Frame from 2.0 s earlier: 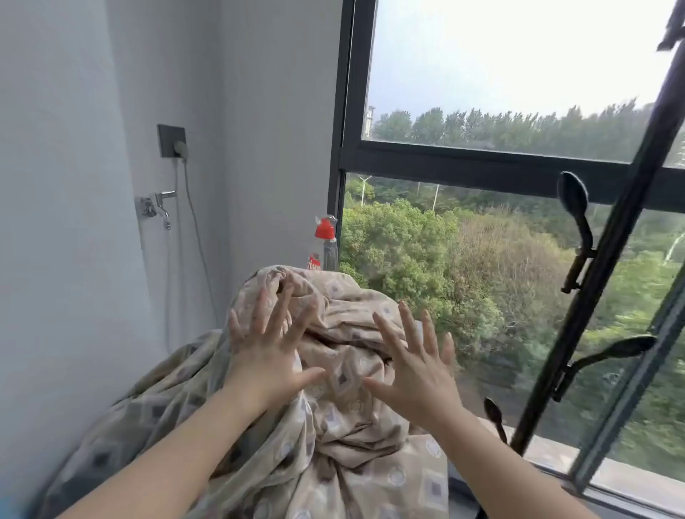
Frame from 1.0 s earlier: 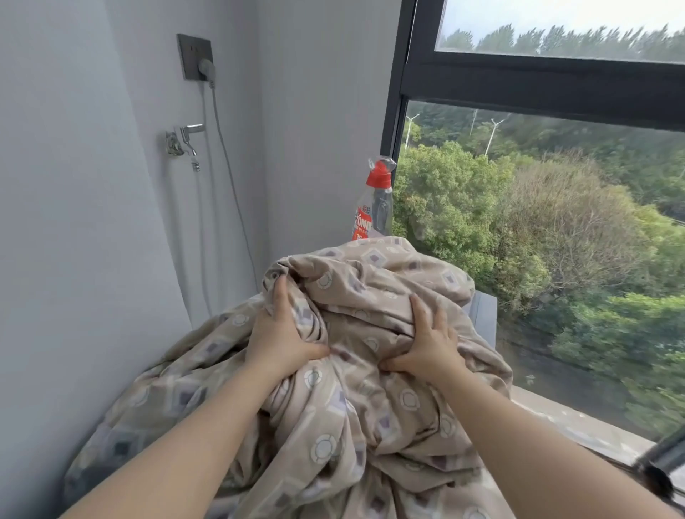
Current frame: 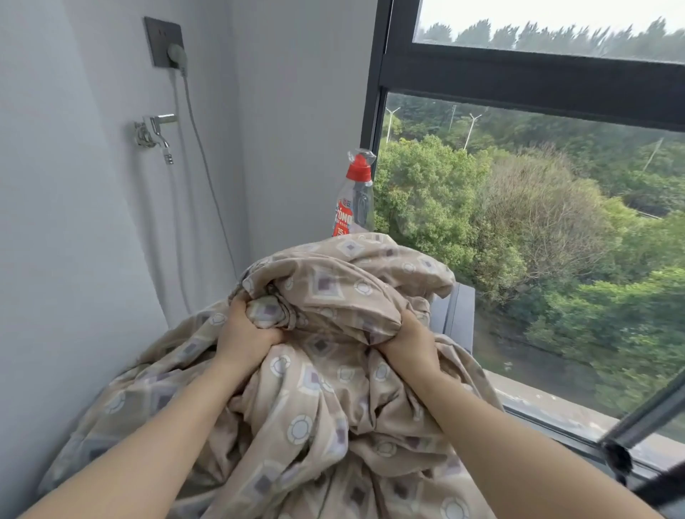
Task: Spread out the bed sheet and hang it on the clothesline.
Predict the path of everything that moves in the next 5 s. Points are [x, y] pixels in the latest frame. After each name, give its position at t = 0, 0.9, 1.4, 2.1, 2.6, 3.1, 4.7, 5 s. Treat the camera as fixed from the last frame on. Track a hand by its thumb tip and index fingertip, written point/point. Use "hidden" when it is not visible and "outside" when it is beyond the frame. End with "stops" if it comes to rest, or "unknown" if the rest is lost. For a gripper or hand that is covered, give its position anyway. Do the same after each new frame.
beige patterned bed sheet: [321, 380] [337, 218] hidden hidden hidden hidden hidden hidden
left hand: [294, 332]/[261, 293] outside unknown
right hand: [372, 330]/[383, 319] outside unknown

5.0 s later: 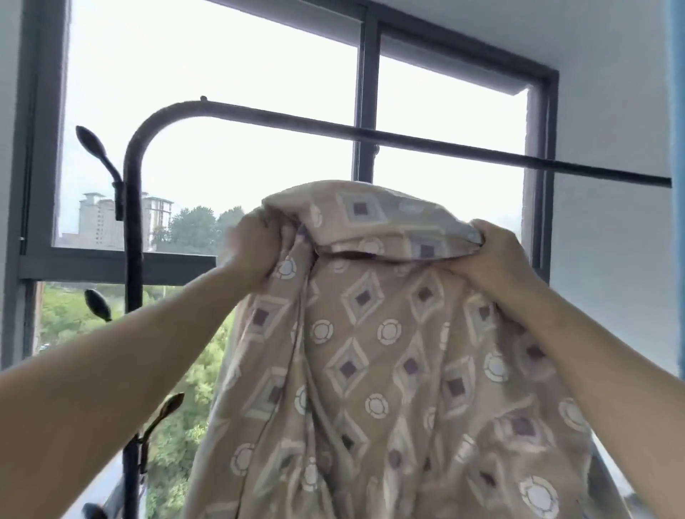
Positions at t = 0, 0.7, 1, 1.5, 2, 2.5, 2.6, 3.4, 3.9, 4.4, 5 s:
beige patterned bed sheet: [385, 364] [363, 358] [368, 320] [357, 319] [351, 331] [308, 335] [301, 338] [332, 344] [319, 368] [285, 344] [334, 348]
left hand: [272, 208]/[286, 229] [254, 191]/[264, 206] [243, 182]/[261, 189] [275, 194]/[287, 201] [352, 221]/[334, 211] [294, 199]/[275, 205] [280, 197]/[260, 202] [266, 258]/[261, 260] [317, 273]/[316, 285] [246, 188]/[252, 216] [302, 249]/[317, 257]
right hand: [424, 258]/[442, 251] [414, 243]/[431, 236] [459, 160]/[472, 161] [408, 182]/[422, 193] [381, 185]/[392, 192] [335, 317]/[339, 315] [365, 322]/[368, 327] [375, 189]/[375, 206] [328, 239]/[332, 238] [329, 275]/[342, 285] [361, 213]/[345, 210]

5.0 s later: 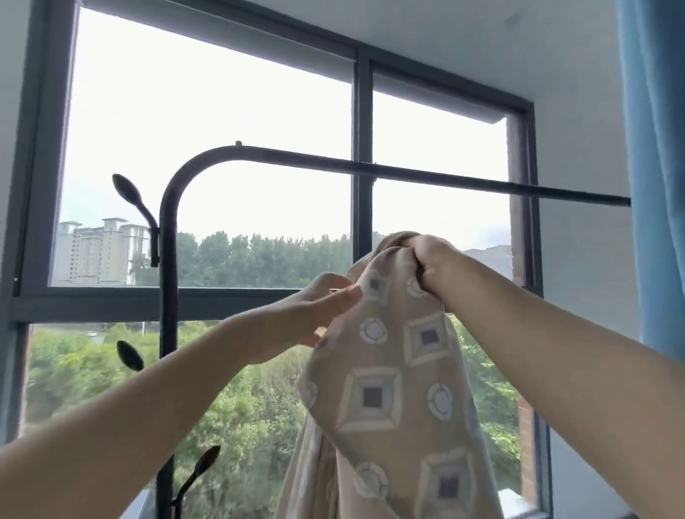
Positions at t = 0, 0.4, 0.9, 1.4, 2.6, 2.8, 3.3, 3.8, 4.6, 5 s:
beige patterned bed sheet: [391, 391] [337, 378] [334, 347] [374, 352] [374, 390] [387, 382] [398, 369] [400, 316] [341, 337] [341, 307]
left hand: [373, 298]/[367, 298] [314, 247]/[323, 244] [308, 210]/[318, 218] [297, 255]/[311, 257] [339, 244]/[341, 250] [349, 275]/[347, 260] [303, 301]/[310, 305] [279, 175]/[292, 174] [339, 240]/[335, 244] [281, 205]/[285, 200]
right hand: [395, 250]/[384, 249] [354, 215]/[350, 240] [377, 240]/[371, 242] [405, 200]/[386, 217] [338, 293]/[342, 295] [376, 262]/[378, 273] [414, 232]/[411, 237] [464, 175]/[460, 193] [344, 247]/[356, 233] [407, 160]/[404, 185]

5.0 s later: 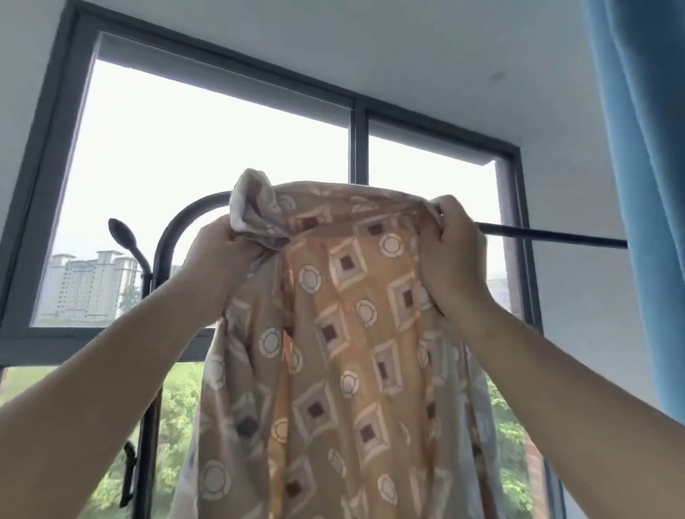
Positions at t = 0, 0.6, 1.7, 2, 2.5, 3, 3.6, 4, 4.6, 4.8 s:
beige patterned bed sheet: [342, 358] [330, 427] [332, 428] [325, 427] [297, 427] [314, 428] [323, 414] [348, 415] [357, 440] [359, 433]
left hand: [281, 250]/[286, 245] [325, 334]/[327, 339] [334, 336]/[334, 330] [341, 330]/[338, 328] [315, 316]/[317, 322] [265, 306]/[265, 298] [257, 286]/[248, 278] [253, 299]/[238, 294] [362, 320]/[362, 318] [335, 334]/[329, 332]
right hand: [410, 208]/[406, 232] [328, 295]/[338, 295] [337, 284]/[338, 296] [338, 297]/[352, 307] [347, 384]/[349, 388] [373, 328]/[379, 343] [396, 314]/[407, 317] unknown

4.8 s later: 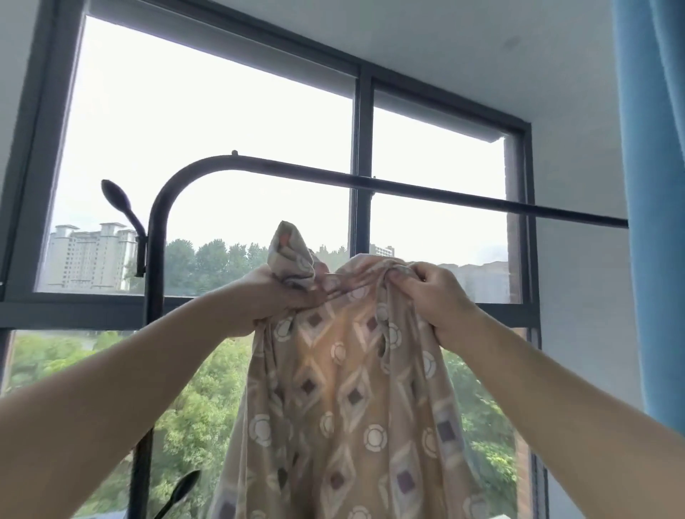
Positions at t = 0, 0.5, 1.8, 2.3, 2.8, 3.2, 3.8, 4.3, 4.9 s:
beige patterned bed sheet: [348, 396] [366, 406] [377, 388] [373, 427] [406, 442] [414, 451] [416, 451] [395, 446] [394, 467]
left hand: [327, 302]/[322, 300] [358, 292]/[358, 297] [314, 256]/[304, 276] [357, 301]/[353, 301] [325, 390]/[332, 406] [362, 309]/[368, 321] [368, 390]/[376, 379] [314, 320]/[318, 323] [331, 364]/[330, 365]
right hand: [387, 267]/[391, 284] [346, 325]/[340, 293] [443, 283]/[439, 260] [364, 326]/[366, 329] [398, 296]/[405, 293] [429, 363]/[428, 339] [413, 349]/[406, 340] [426, 328]/[422, 320] [371, 343]/[364, 335]

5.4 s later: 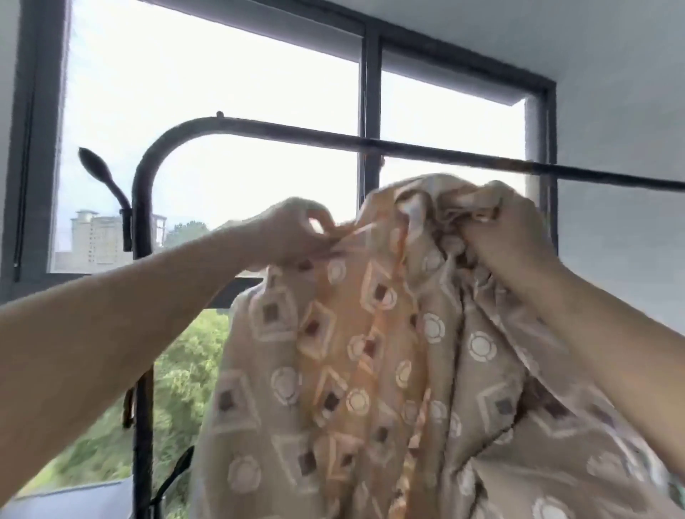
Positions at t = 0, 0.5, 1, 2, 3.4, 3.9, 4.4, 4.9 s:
beige patterned bed sheet: [391, 369] [386, 410] [386, 377] [361, 368] [313, 341] [299, 343] [299, 359] [273, 315]
left hand: [345, 230]/[333, 239] [391, 250]/[389, 261] [306, 324]/[303, 325] [292, 315]/[289, 312] [320, 246]/[324, 232] [279, 226]/[270, 208] [333, 269]/[338, 256] [252, 186]/[233, 164]
right hand: [457, 210]/[455, 203] [381, 319]/[368, 277] [420, 225]/[419, 219] [387, 248]/[381, 234] [320, 202]/[351, 196] [399, 300]/[398, 309] [343, 213]/[343, 213] [412, 203]/[410, 226]

